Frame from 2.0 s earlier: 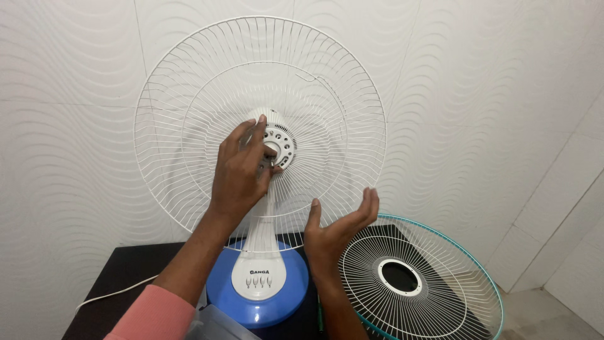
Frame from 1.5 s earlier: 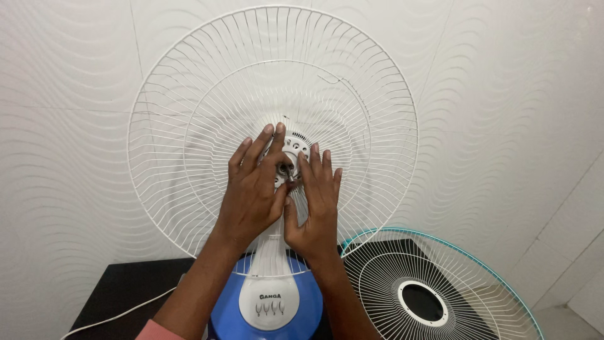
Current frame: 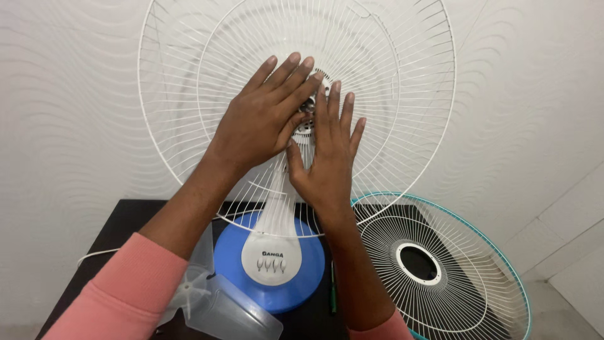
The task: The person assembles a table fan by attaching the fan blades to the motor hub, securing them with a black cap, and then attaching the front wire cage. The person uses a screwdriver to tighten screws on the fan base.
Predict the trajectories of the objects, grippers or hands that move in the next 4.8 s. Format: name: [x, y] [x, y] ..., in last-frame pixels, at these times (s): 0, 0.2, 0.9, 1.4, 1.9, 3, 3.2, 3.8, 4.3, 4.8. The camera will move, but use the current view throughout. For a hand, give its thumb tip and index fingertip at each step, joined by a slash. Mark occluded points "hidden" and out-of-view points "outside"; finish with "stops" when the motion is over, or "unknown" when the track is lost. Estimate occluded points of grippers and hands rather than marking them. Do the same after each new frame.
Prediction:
translucent three-blade fan propeller: [192, 286] [192, 286] [192, 286] [187, 295] [169, 272] [204, 301] [203, 305] [198, 297] stops
white plastic lock nut: hidden hidden hidden hidden outside [139, 281] [141, 285] [168, 280] [217, 259] [285, 163]
left hand: [309, 114]/[318, 75] [307, 119]/[318, 72] [271, 136]/[281, 83] [183, 267]/[167, 228] outside [149, 291]/[137, 272] [155, 295]/[136, 267] [180, 297]/[168, 254] [211, 281]/[211, 223] [261, 197]/[260, 143]
right hand: [288, 144]/[323, 91] [283, 146]/[324, 95] [192, 329]/[188, 272] [173, 332]/[171, 296] [182, 307]/[180, 268] [224, 330]/[198, 286] [214, 335]/[194, 292] [191, 300]/[192, 266] [197, 276]/[218, 236] [275, 176]/[295, 140]

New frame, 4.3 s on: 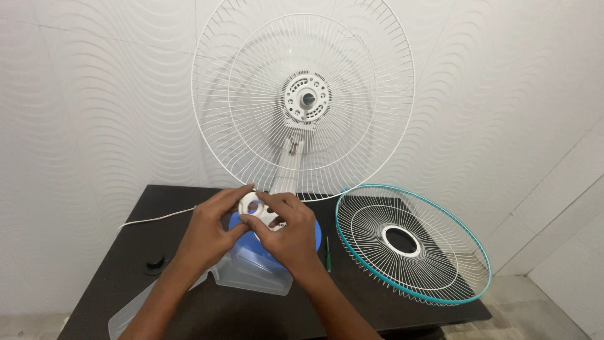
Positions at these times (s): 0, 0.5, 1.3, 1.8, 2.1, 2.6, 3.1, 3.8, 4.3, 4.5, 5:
white plastic lock nut: [255, 209] [302, 144] [312, 104] stops
left hand: [249, 225]/[251, 185] [284, 168]/[285, 131] [300, 149]/[291, 98] [303, 141]/[289, 95] [307, 138]/[292, 94] [312, 136]/[291, 95] [310, 136]/[292, 95] [304, 135]/[291, 94] stops
right hand: [244, 217]/[257, 192] [295, 153]/[309, 129] [302, 114]/[310, 89] [302, 114]/[313, 91] [302, 116]/[312, 92] [311, 117]/[316, 91] [312, 117]/[318, 93] [300, 114]/[319, 93] [300, 122]/[313, 128] [303, 124]/[315, 122] [298, 116]/[309, 93]

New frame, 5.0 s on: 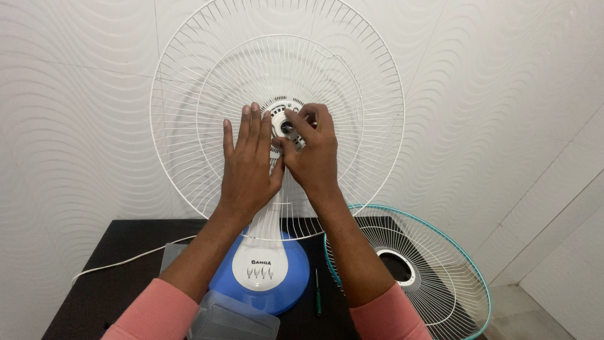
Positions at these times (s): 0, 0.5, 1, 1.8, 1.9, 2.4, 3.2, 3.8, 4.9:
white plastic lock nut: [287, 127] [288, 129] [292, 131] [298, 120] [294, 123] stops
left hand: [282, 157]/[265, 114] [282, 157]/[265, 113] [292, 137]/[269, 113] [293, 162]/[278, 124] [296, 163]/[280, 117] [283, 156]/[276, 128] [281, 156]/[280, 133] [292, 158]/[279, 124] [290, 162]/[266, 121]
right hand: [276, 139]/[287, 114] [273, 132]/[294, 123] [275, 136]/[304, 134] [298, 143]/[316, 116] [303, 142]/[313, 125] [286, 150]/[308, 114] [297, 147]/[308, 122] [294, 149]/[317, 115] [287, 143]/[306, 111]

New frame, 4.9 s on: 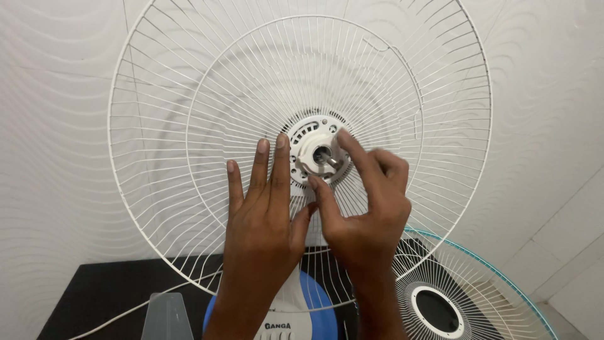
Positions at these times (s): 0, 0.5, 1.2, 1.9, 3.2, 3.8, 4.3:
white plastic lock nut: [321, 155] [324, 154] [324, 154] [323, 153] [317, 162] [313, 161] [310, 161]
left hand: [314, 205]/[280, 148] [314, 205]/[288, 148] [318, 207]/[284, 147] [315, 208]/[286, 146] [326, 211]/[304, 114] [306, 206]/[299, 113] [295, 193]/[297, 107]
right hand: [310, 180]/[343, 135] [304, 157]/[343, 125] [344, 186]/[370, 157] [313, 177]/[323, 136] [310, 186]/[308, 138] [292, 171]/[327, 140] [290, 204]/[293, 192]

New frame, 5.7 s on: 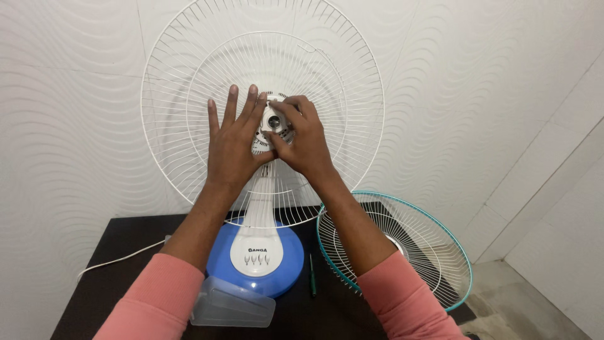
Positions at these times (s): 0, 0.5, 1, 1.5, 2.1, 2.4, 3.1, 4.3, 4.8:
right hand: [266, 133]/[273, 101] [262, 122]/[283, 122] [265, 142]/[283, 138] [263, 128]/[282, 120] [265, 137]/[274, 105] [262, 131]/[285, 123] [266, 132]/[286, 122] [261, 133]/[287, 125] [261, 132]/[284, 97]

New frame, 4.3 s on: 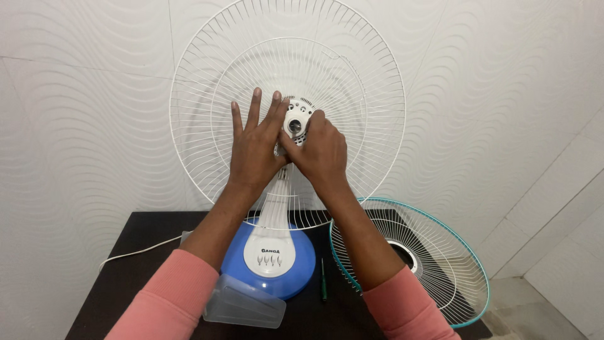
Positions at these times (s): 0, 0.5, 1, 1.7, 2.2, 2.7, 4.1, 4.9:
left hand: [294, 156]/[286, 100] [295, 158]/[286, 100] [295, 155]/[286, 99] [301, 156]/[286, 98] [300, 156]/[287, 103] [277, 127]/[281, 111] [275, 132]/[286, 111] [293, 140]/[289, 114]
right hand: [281, 132]/[306, 125] [281, 132]/[305, 98] [280, 128]/[304, 118] [280, 115]/[305, 127] [289, 104]/[301, 125] [301, 137]/[299, 108] [294, 136]/[306, 116] [298, 136]/[309, 114]

